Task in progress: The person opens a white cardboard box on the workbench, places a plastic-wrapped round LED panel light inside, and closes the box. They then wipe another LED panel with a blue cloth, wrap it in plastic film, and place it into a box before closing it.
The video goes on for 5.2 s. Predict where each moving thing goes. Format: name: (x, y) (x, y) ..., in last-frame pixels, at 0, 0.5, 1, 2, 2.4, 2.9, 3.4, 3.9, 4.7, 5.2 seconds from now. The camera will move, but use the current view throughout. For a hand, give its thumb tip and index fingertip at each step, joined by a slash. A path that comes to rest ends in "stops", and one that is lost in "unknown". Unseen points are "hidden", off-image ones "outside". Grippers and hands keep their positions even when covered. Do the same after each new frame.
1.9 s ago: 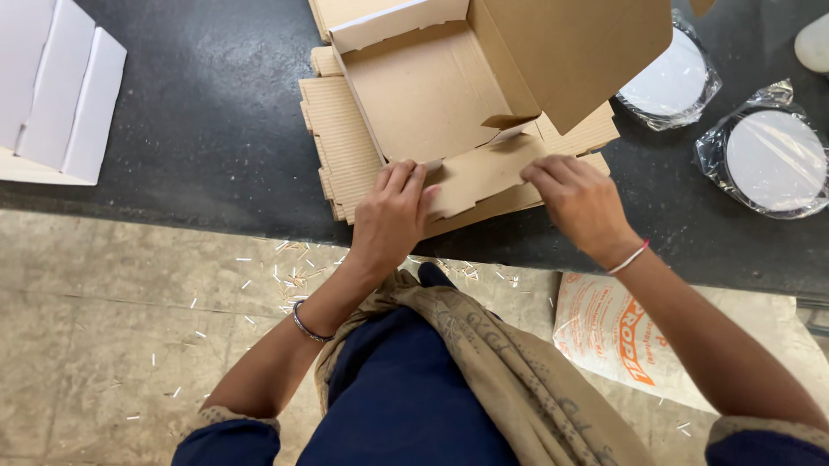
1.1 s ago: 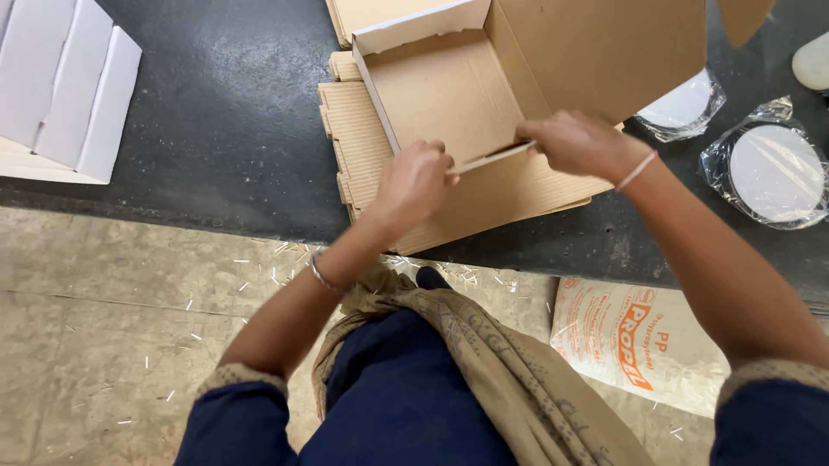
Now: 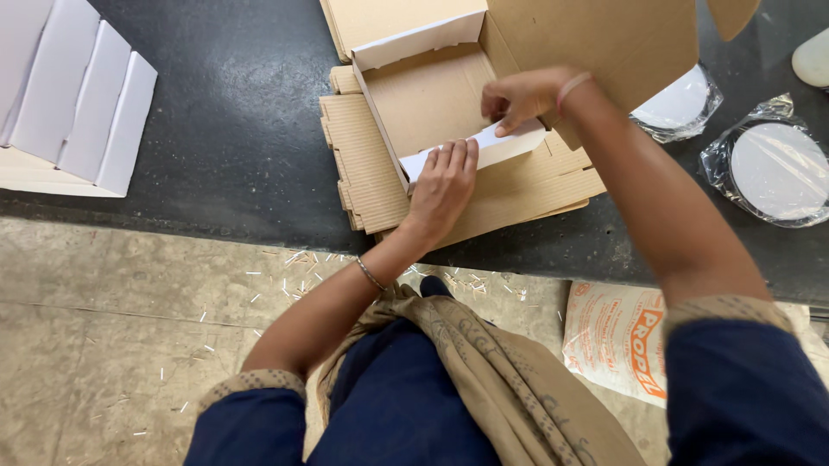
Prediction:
white cardboard box: (440, 98) (431, 104) (431, 104) (424, 101) (422, 103) (421, 102) (416, 103) (419, 101) (420, 120) (420, 124)
left hand: (463, 167)/(467, 137) (471, 155)/(456, 158) (456, 163)/(449, 159) (443, 159)/(432, 161) (457, 158)/(450, 151) (446, 162)/(449, 147) (442, 162)/(444, 158) (403, 177)/(407, 175) (442, 219)/(432, 195) (433, 232)/(425, 221)
right hand: (489, 136)/(480, 115) (476, 160)/(481, 147) (481, 158)/(485, 150) (487, 153)/(488, 141) (502, 145)/(497, 137) (509, 145)/(495, 144) (477, 148)/(472, 146) (502, 144)/(485, 146) (515, 136)/(490, 136) (508, 136)/(485, 140)

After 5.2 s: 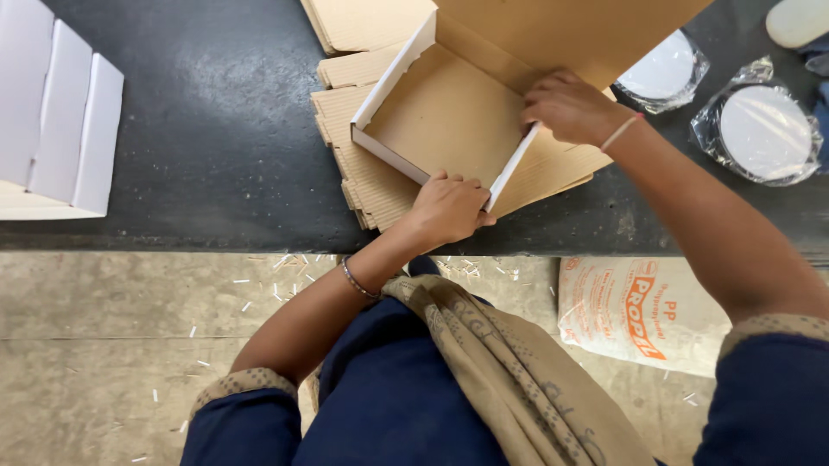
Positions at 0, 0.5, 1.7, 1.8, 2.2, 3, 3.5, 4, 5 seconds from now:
white cardboard box: (453, 114) (455, 115) (495, 99) (494, 100) (490, 98) (476, 108) (487, 94) (483, 99) (497, 90)
plastic-wrapped round LED panel: (657, 65) (657, 65) (739, 7) (737, 6) (532, 86) (481, 97) (484, 98) (490, 101) (498, 101)
left hand: (494, 221)/(481, 210) (518, 208)/(500, 205) (600, 166)/(565, 159) (602, 163)/(569, 156) (600, 162)/(572, 146) (547, 184)/(544, 165) (442, 94)/(425, 62) (497, 153)/(467, 57) outside
right hand: (549, 120)/(525, 124) (534, 128)/(519, 134) outside outside (624, 43)/(610, 39) (495, 143)/(491, 85) (521, 107)/(530, 71) (555, 90)/(564, 77) outside

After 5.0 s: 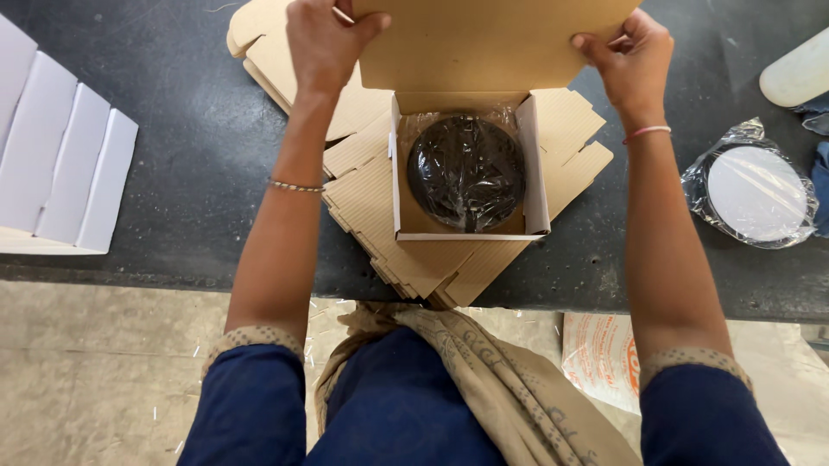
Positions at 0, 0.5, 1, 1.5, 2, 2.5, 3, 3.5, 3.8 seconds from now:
left hand: (383, 21)/(353, 20) (410, 103)/(407, 53) (406, 248)/(401, 166) (410, 260)/(397, 172) (412, 254)/(401, 167) (406, 258)/(395, 173) (408, 256)/(396, 176) (410, 255)/(396, 184) (422, 244)/(406, 184)
right hand: (581, 37)/(594, 27) (564, 107)/(573, 68) (547, 240)/(540, 169) (559, 144)/(555, 130) (535, 103)/(538, 102) (526, 109)/(522, 102) (526, 111)/(526, 104) (541, 242)/(534, 171) (543, 242)/(555, 173)

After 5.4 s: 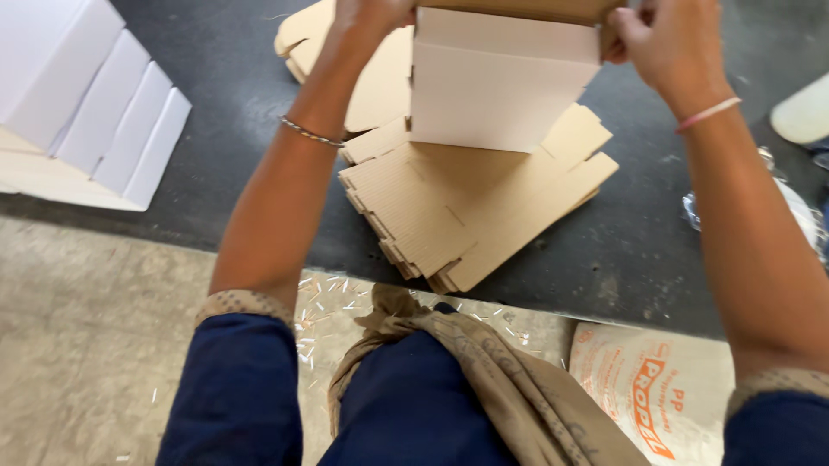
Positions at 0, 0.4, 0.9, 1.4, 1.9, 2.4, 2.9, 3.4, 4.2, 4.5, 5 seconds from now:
white cardboard box: (495, 75) (500, 76) (503, 68) (495, 70) (494, 79) (491, 89) (490, 109) (458, 187) (214, 76) outside (1, 7)
small cardboard scrap: hidden hidden hidden hidden (396, 124) (360, 128) (146, 214) stops
right hand: (620, 9)/(620, 36) (631, 16)/(627, 33) (594, 71)/(599, 46) (593, 64)/(600, 55) (597, 58)/(595, 52) (606, 54)/(604, 55) (662, 59)/(601, 85) (547, 243)/(533, 234) (350, 152)/(343, 135) outside outside

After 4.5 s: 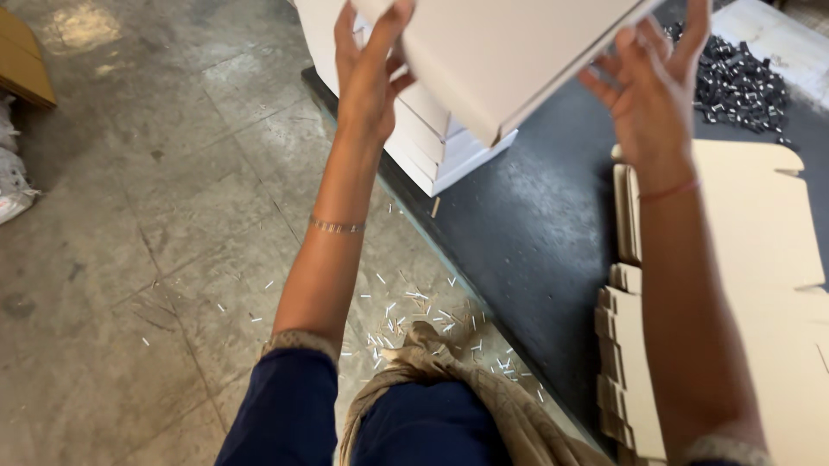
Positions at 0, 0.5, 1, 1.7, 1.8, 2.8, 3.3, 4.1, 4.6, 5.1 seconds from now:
white cardboard box: (505, 39) (473, 35) (470, 30) (443, 31) (441, 37) (430, 103) stops
white and brown cardboard box blank: (764, 362) (764, 362) (764, 362) (764, 362) (764, 362) (705, 386) (731, 415) (702, 421) (720, 429) (701, 428)
stack of flat cardboard blanks: (738, 317) (738, 317) (738, 317) (738, 317) (738, 317) (738, 317) (714, 352) (739, 400) (762, 402) (762, 402)
left hand: (397, 25)/(369, 6) (426, 44)/(368, 12) (481, 100)/(406, 41) (432, 95)/(392, 58) (429, 96)/(390, 59) (550, 388)/(551, 341) (585, 381)/(573, 343) (567, 303)/(557, 284) (545, 367)/(547, 343) (577, 363)/(582, 352)
right hand: (630, 45)/outside (574, 42)/(568, 38) (566, 31)/(537, 35) (540, 54)/(535, 38) (538, 57)/(531, 44) (820, 371)/outside outside outside outside outside

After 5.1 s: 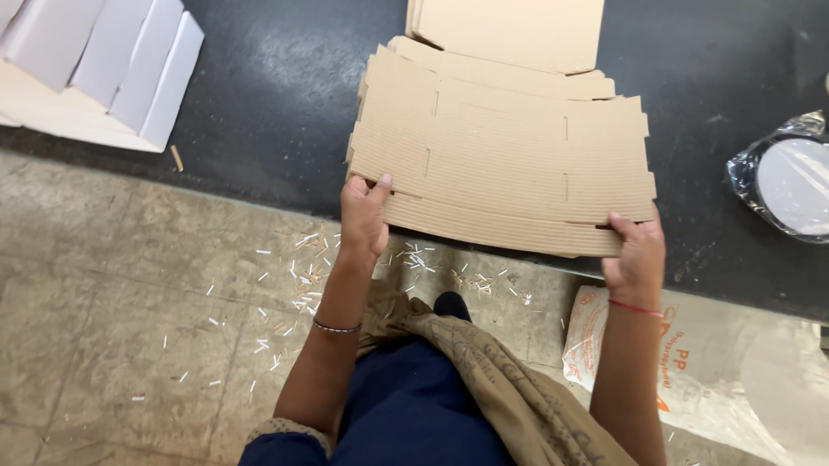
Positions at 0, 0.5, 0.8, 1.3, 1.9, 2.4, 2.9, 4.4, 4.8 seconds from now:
white and brown cardboard box blank: (499, 149) (488, 137) (483, 139) (491, 142) (482, 141) (480, 145) (477, 158) (491, 140) (483, 152)
left hand: (394, 173)/(395, 162) (483, 207)/(466, 165) (480, 209)/(464, 165) (422, 60)/(414, 87) (447, 89)/(444, 52) (478, 82)/(475, 77) (385, 22)/(401, 29) (419, 7)/(438, 36) (402, 27)/(433, 69)
right hand: (613, 214)/(628, 184) (504, 183)/(539, 151) (481, 188)/(509, 165) (574, 98)/(558, 105) (532, 113)/(555, 81) (511, 91)/(517, 89) (667, 89)/(612, 86) (504, 218)/(488, 209) (492, 219)/(481, 214)

